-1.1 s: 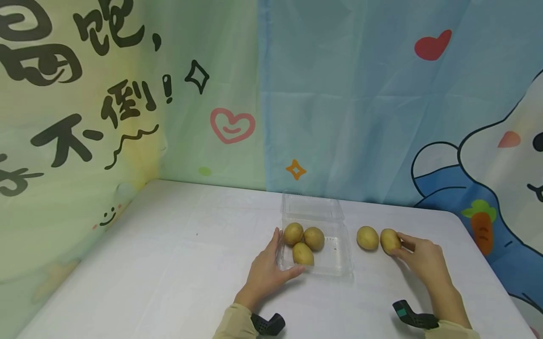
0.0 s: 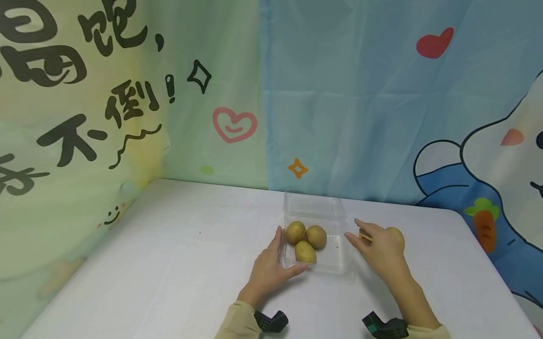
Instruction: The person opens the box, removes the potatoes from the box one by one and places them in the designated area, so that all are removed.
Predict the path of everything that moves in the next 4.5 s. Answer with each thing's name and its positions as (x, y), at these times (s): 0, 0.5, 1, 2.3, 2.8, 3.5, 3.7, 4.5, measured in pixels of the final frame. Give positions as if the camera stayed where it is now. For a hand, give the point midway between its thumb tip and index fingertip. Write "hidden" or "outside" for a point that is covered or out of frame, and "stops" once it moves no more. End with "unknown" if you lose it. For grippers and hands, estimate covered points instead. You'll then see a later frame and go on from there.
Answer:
potato with dark spots: (316, 236) (316, 236) (316, 235) (317, 234) (318, 233) (330, 229) (333, 230) (343, 232)
right hand: (354, 225) (329, 232) (320, 232) (321, 229) (321, 230) (330, 226) (332, 228) (342, 227)

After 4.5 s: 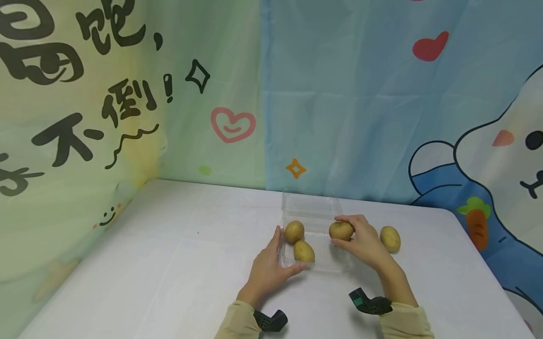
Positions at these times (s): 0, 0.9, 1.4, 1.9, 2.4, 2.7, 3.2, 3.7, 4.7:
potato with dark spots: (341, 231) (370, 231) (385, 232) (403, 231) (420, 234) (418, 238) (414, 243) (413, 242) (409, 242)
right hand: (339, 227) (365, 224) (382, 226) (403, 225) (423, 229) (423, 234) (421, 237) (420, 237) (417, 238)

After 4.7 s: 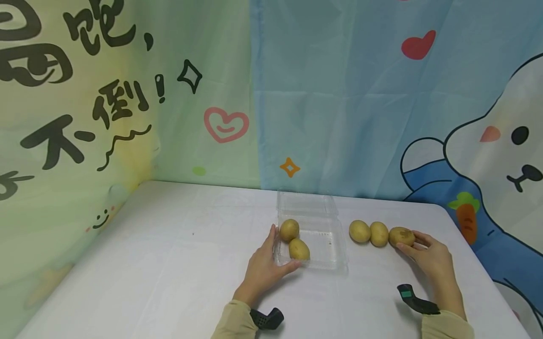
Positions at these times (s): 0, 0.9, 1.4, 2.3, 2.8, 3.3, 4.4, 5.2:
right hand: (409, 234) (409, 231) (407, 233) (411, 227) (400, 211) (367, 206) (315, 232) (305, 246)

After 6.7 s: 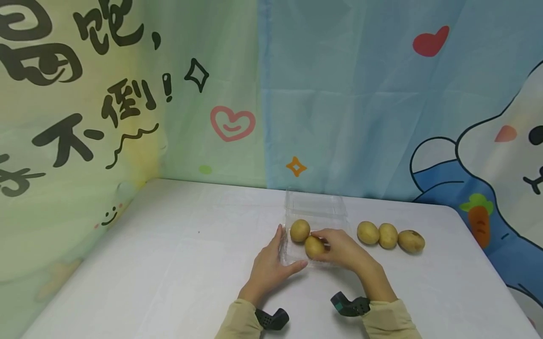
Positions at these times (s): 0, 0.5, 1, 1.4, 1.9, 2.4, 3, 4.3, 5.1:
plump yellow potato: (315, 248) (316, 247) (316, 247) (319, 247) (323, 245) (329, 243) (338, 238) (366, 234) (377, 238)
right hand: (318, 244) (318, 244) (319, 244) (321, 244) (325, 242) (330, 240) (338, 236) (365, 232) (375, 235)

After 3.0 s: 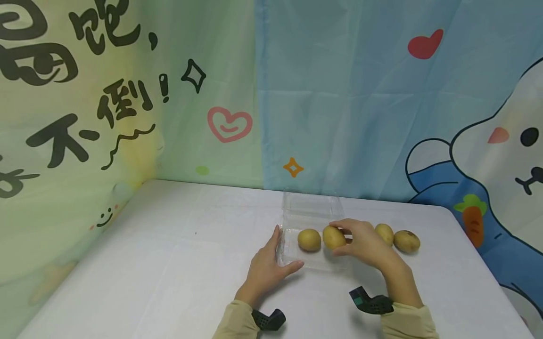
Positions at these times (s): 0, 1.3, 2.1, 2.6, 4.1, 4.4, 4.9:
plump yellow potato: (334, 238) (362, 234) (373, 238) (375, 244) (372, 259) stops
right hand: (335, 236) (361, 232) (372, 235) (374, 241) (372, 255) (373, 255) (379, 257)

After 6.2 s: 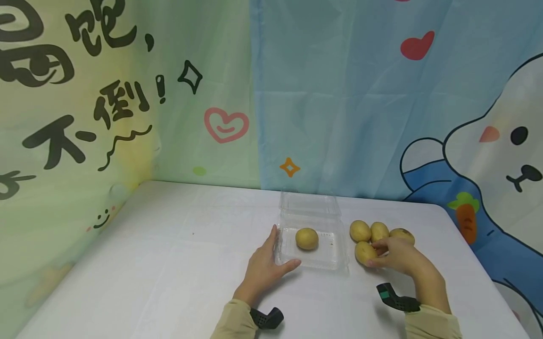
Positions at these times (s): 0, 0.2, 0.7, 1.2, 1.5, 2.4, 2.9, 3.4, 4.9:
right hand: (372, 253) (373, 254) (372, 240) (346, 211) (331, 216) (309, 233) (309, 232) (311, 231) (311, 236)

